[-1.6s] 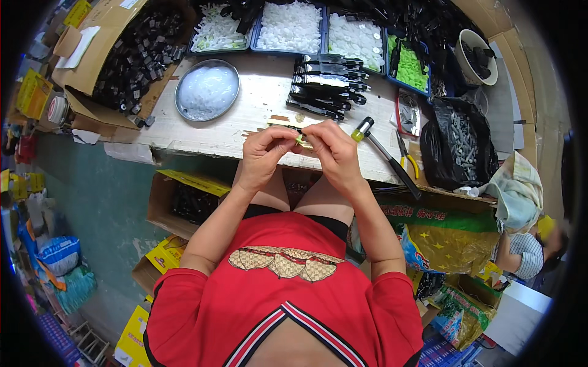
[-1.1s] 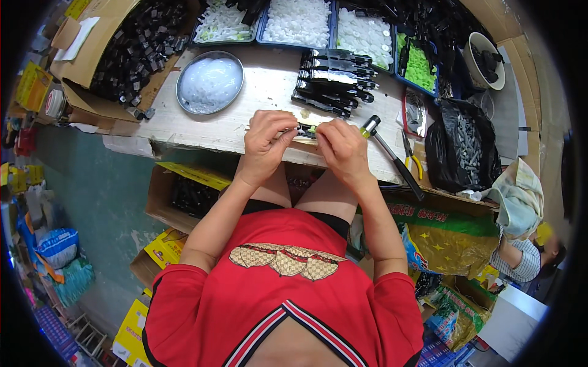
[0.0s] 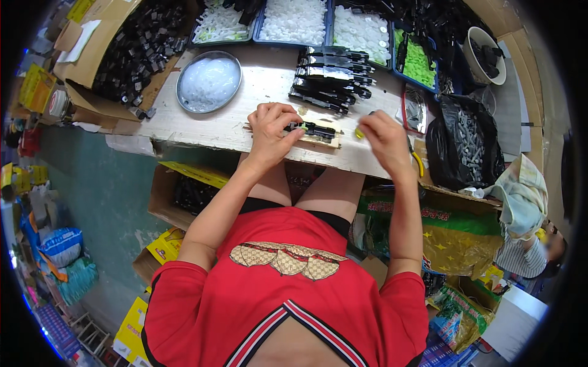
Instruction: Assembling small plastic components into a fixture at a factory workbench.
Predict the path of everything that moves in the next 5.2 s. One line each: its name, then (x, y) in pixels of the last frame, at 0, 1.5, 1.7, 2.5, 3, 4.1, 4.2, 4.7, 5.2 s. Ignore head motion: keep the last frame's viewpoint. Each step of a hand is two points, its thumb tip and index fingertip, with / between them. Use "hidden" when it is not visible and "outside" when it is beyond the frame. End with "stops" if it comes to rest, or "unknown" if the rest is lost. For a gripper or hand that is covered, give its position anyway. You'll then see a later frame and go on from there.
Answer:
small white plastic pin: hidden (213, 19) (213, 17) (174, 71) (187, 92) (230, 99) (250, 103) (274, 113) (276, 119)
small gray plastic cylinder: hidden hidden hidden hidden (473, 142) (317, 124) (299, 121) (292, 120) (287, 122)
left hand: (300, 133)/(299, 125) (216, 19)/(216, 21) (208, 9)/(212, 11) (177, 72)/(175, 66) (185, 93)/(184, 88) (219, 96)/(223, 89) (236, 100)/(242, 93) (261, 110)/(268, 103) (266, 110)/(270, 107)
right hand: (361, 127)/(362, 124) (463, 148)/(464, 146) (462, 148)/(463, 145) (464, 150)/(464, 145) (469, 138)/(470, 138) (324, 133)/(323, 120) (308, 132)/(308, 116) (300, 131)/(301, 116) (306, 133)/(301, 123)

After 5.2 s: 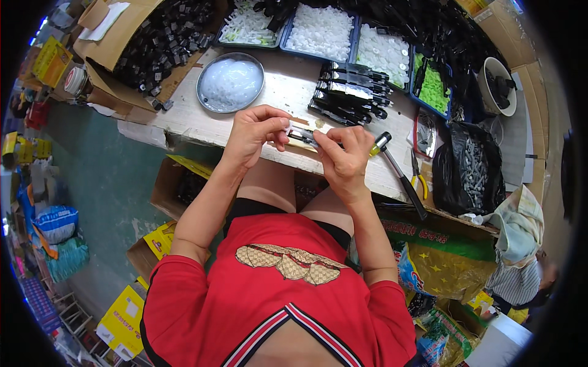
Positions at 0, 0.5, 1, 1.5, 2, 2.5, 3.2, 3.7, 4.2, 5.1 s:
black plastic toy gun cover half: (420, 77) (420, 77) (420, 77) (420, 77) (420, 77) (420, 77) (420, 73) (396, 112) (332, 138) (303, 114)
small gray plastic cylinder: (306, 134) (334, 141) (344, 147) (334, 144) stops
left hand: (285, 119)/(290, 117) (295, 122)/(295, 119) (314, 144)/(316, 132) (315, 146)/(317, 133) (315, 145)/(315, 139) (317, 144)/(315, 143) (312, 147)/(312, 144) (321, 147)/(323, 129) (306, 148)/(314, 130) (287, 129)/(289, 112)
right hand: (322, 146)/(318, 136) (340, 148)/(341, 138) (351, 154)/(351, 145) (342, 152)/(343, 144) unknown

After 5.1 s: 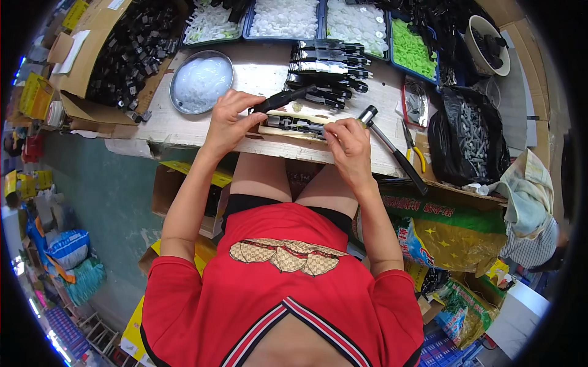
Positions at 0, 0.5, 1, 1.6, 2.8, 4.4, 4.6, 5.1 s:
black plastic toy gun cover half: (277, 100) (273, 101) (268, 102) (260, 96) stops
small green plastic piece: (287, 123) (287, 123) (287, 123) (287, 123) (302, 123) stops
left hand: (263, 118)/(263, 101) (259, 119)/(259, 103) (254, 121)/(253, 105) (263, 120)/(261, 110) (294, 129)/(293, 127) (287, 129)/(287, 123) (289, 129)/(289, 126) (290, 130)/(288, 130)
right hand: (327, 134)/(327, 130) (308, 126)/(309, 124) (310, 126)/(311, 125) (313, 128)/(312, 126) (313, 127)/(314, 126) (322, 135)/(325, 131) (308, 132)/(310, 128) (305, 128)/(306, 125)

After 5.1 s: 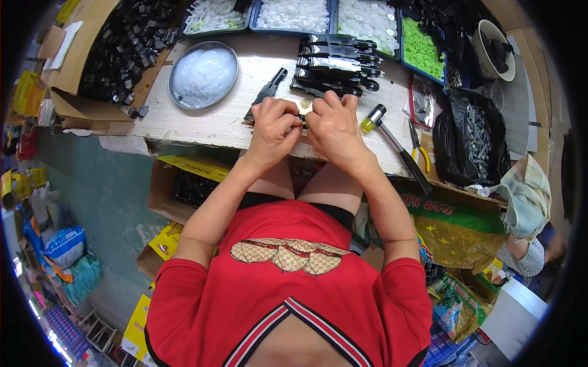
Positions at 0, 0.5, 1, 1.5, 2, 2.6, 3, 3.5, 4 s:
small gray plastic cylinder: hidden hidden hidden hidden hidden hidden hidden (352, 132) (339, 133)
left hand: (297, 127)/(296, 127) (297, 128)/(297, 124) (299, 127)/(299, 121) (300, 126)/(298, 120) (298, 126)/(296, 119) (298, 127)/(299, 122) (302, 127)/(303, 115) (301, 127)/(303, 121) (301, 132)/(304, 116)
right hand: (313, 125)/(315, 122) (311, 124)/(313, 121) (314, 125)/(318, 122) (315, 127)/(317, 122) (315, 124)/(315, 121) (313, 125)/(313, 123) (358, 125)/(357, 121) (358, 140)/(358, 127) (346, 136)/(346, 132)

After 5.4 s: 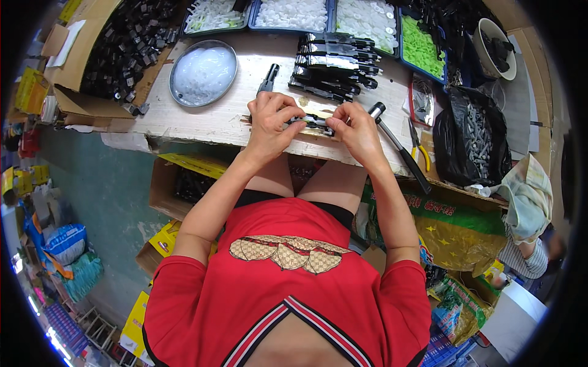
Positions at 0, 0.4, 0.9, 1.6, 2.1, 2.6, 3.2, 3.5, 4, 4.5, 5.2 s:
mallet with yellow and black head: (390, 137) (390, 137) (390, 137) (390, 137) (390, 137) (390, 137) (391, 136) (383, 144) (367, 146) (360, 145) (339, 113)
black plastic toy gun cover half: (266, 87) (266, 87) (266, 87) (263, 91) (308, 119) (308, 120) (307, 120) (308, 119) (310, 119) (307, 119) (301, 120)
left hand: (302, 126)/(302, 116) (301, 126)/(300, 122) (293, 121)/(294, 115) (257, 102)/(252, 93) (294, 125)/(305, 110) (289, 125)/(303, 112) (281, 125)/(303, 117) (270, 123)/(303, 118) (276, 122)/(304, 118) (278, 121)/(302, 108) (284, 134)/(293, 120)
right hand: (330, 122)/(337, 122) (329, 121)/(337, 122) (334, 121)/(340, 120) (345, 124)/(351, 122) (363, 134)/(369, 134) (360, 135)/(366, 134) (385, 134)/(391, 125) (374, 141)/(377, 131) (349, 138)/(357, 137) (344, 136)/(353, 137) (325, 101)/(332, 104)

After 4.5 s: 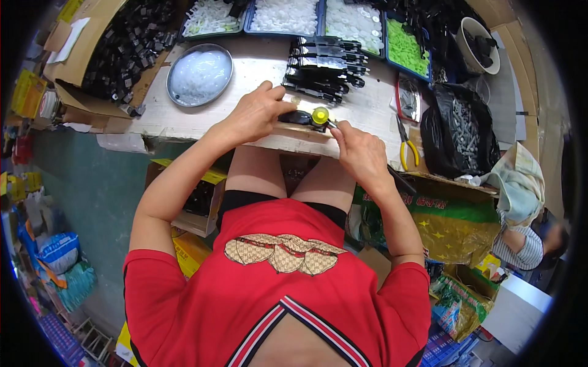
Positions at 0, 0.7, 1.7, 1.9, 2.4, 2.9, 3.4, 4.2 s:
mallet with yellow and black head: (352, 139) (331, 108) (385, 140) stops
black plastic toy gun cover half: (300, 117) (295, 117) (322, 88) (346, 48) (348, 46) (341, 46) stops
black plastic toy gun body half: hidden hidden (322, 93) (346, 51) (348, 49) (341, 49) stops
black plastic toy gun body half: hidden hidden hidden hidden hidden outside (344, 40) (299, 117)
small black plastic block: hidden hidden hidden hidden hidden hidden (132, 98) (200, 101)
left hand: (272, 119)/(295, 107) (278, 131)/(287, 117) (300, 92)/(314, 80) (331, 49)/(343, 44) (330, 50)/(343, 32) (155, 101)/(152, 94) (149, 102)/(139, 92) (191, 98)/(199, 93)
right hand: (335, 131)/(344, 133) (317, 98)/(324, 101) (375, 134)/(379, 128) (375, 132)/(379, 124) (380, 78)/(382, 72) outside (338, 39)/(333, 27) (283, 130)/(277, 108)

